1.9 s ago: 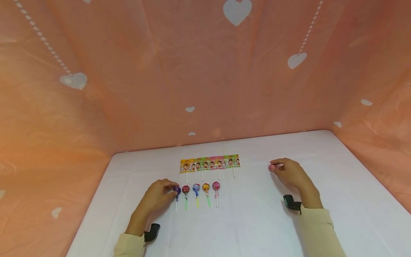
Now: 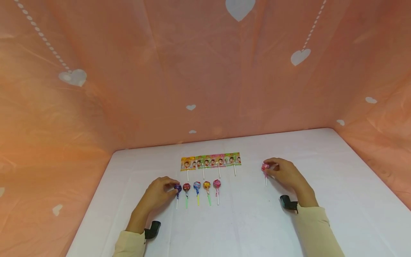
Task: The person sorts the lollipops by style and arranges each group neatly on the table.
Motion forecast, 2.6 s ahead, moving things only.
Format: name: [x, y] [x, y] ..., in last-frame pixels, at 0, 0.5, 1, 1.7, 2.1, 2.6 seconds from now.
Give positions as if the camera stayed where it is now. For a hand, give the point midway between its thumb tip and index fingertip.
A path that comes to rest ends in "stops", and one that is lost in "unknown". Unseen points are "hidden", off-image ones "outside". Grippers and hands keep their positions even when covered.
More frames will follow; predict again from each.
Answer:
pink round lollipop with white stick: [265, 170] [265, 168] [264, 169] [250, 177] [242, 179] [232, 182]
right hand: [262, 168] [263, 165] [261, 167] [247, 174] [238, 177] [229, 181]

